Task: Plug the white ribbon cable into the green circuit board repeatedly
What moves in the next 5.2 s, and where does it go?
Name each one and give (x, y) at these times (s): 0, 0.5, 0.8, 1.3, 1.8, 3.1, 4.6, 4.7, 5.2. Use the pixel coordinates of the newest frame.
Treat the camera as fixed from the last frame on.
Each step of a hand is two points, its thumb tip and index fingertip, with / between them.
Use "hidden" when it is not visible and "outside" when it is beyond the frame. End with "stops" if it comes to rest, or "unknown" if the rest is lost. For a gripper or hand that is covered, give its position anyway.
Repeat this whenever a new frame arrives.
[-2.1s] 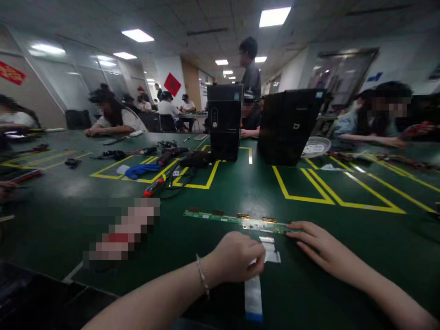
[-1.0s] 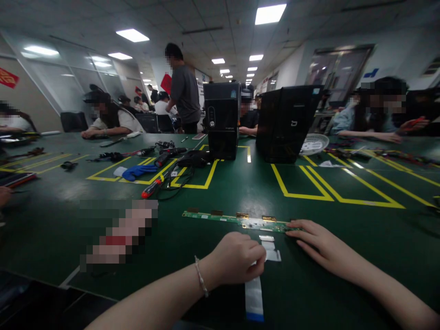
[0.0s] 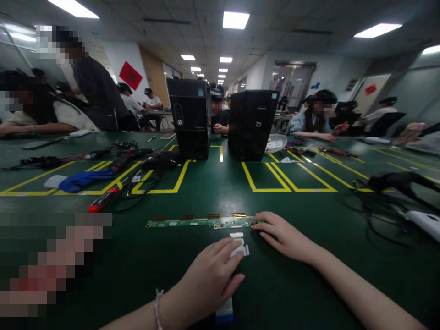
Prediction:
white ribbon cable: (227, 273) (226, 273) (226, 271) (226, 265) (226, 265) (225, 266) (224, 263) stops
left hand: (239, 276)/(247, 253) (250, 275)/(249, 251) (248, 270)/(250, 250) (240, 271)/(246, 245) (238, 266)/(245, 244) (238, 264)/(246, 243) (237, 256)/(245, 239) stops
right hand: (262, 233)/(251, 230) (257, 230)/(244, 223) (258, 234)/(245, 226) (258, 238)/(246, 227) (258, 241)/(246, 227) stops

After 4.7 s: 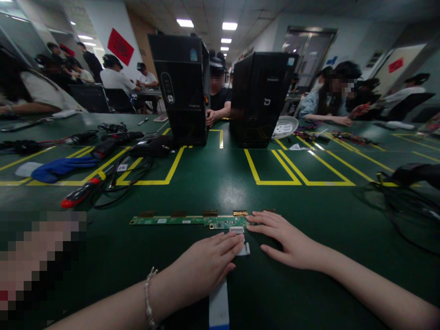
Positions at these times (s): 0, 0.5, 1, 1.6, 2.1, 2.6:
long green circuit board: (203, 220) (204, 220) (204, 221) (206, 222) (208, 227) (254, 217)
white ribbon cable: (220, 272) (218, 271) (219, 271) (218, 273) (217, 273) (251, 255)
left hand: (235, 266)/(247, 245) (233, 263)/(246, 246) (234, 262)/(247, 245) (202, 248)/(217, 232) (159, 282)/(169, 256) (161, 279)/(170, 253)
right hand: (263, 248)/(247, 229) (263, 249)/(248, 230) (264, 250)/(247, 229) (263, 246)/(246, 229) (249, 269)/(232, 242) (286, 262)/(270, 236)

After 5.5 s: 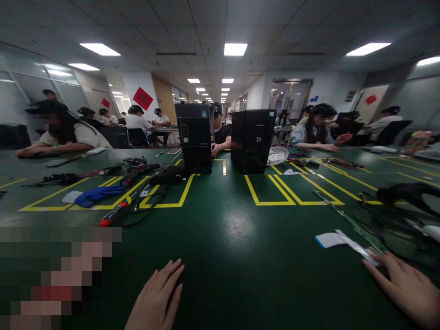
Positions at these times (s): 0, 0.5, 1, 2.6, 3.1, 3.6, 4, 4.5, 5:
long green circuit board: hidden (356, 228) (356, 228) (356, 228) (307, 231) (279, 232) (216, 237) (206, 237) (211, 237)
white ribbon cable: hidden (342, 242) (322, 265) (210, 286) (210, 286) (210, 286) (210, 286) (214, 290) (222, 290)
left hand: (179, 286)/(185, 265) (179, 287)/(184, 266) (178, 285)/(185, 266) (176, 287)/(183, 266) (176, 286)/(183, 267) (177, 285)/(182, 267) (178, 286)/(187, 268) (238, 275)/(240, 266) (243, 290)/(245, 266)

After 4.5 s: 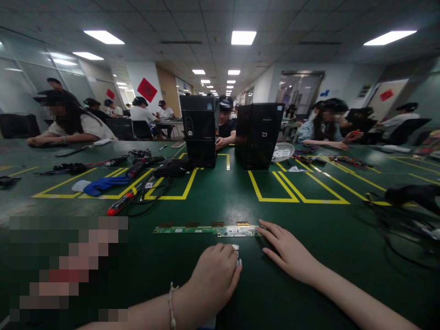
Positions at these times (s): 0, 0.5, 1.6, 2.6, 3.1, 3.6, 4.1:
white ribbon cable: (216, 280) (224, 280) (227, 278) stops
left hand: (239, 267)/(241, 259) (245, 281)/(246, 259) (246, 287)/(248, 252) (248, 289)/(247, 252) (248, 288)/(247, 251) (246, 282)/(247, 250) (243, 272)/(248, 249)
right hand: (263, 248)/(256, 229) (254, 239)/(246, 234) (259, 257)/(247, 236) stops

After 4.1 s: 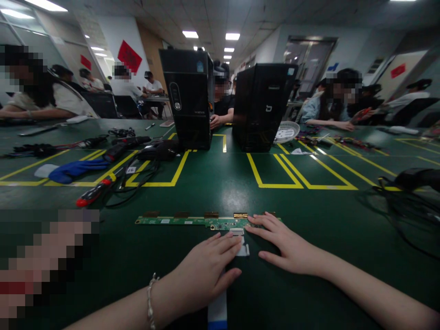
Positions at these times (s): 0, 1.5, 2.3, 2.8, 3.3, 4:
long green circuit board: (208, 221) (236, 220) (307, 230) outside stops
white ribbon cable: (220, 271) (240, 257) hidden hidden hidden (329, 243)
left hand: (240, 273)/(246, 244) (159, 279)/(162, 253) stops
right hand: (260, 256)/(245, 228) (273, 271)/(255, 241) unknown

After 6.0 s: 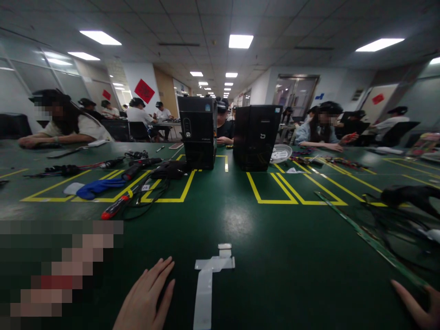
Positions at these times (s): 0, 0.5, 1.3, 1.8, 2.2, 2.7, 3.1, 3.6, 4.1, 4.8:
white ribbon cable: (206, 277) (206, 277) (206, 277) (220, 291) (224, 289) (224, 288) stops
left hand: (171, 285)/(173, 263) (172, 284)/(175, 262) (203, 289)/(212, 264) (242, 294)/(244, 266) (248, 291)/(248, 264) (246, 298)/(244, 261) (246, 297)/(244, 261) (246, 296)/(244, 260) (246, 292)/(243, 259) (245, 288)/(245, 256)

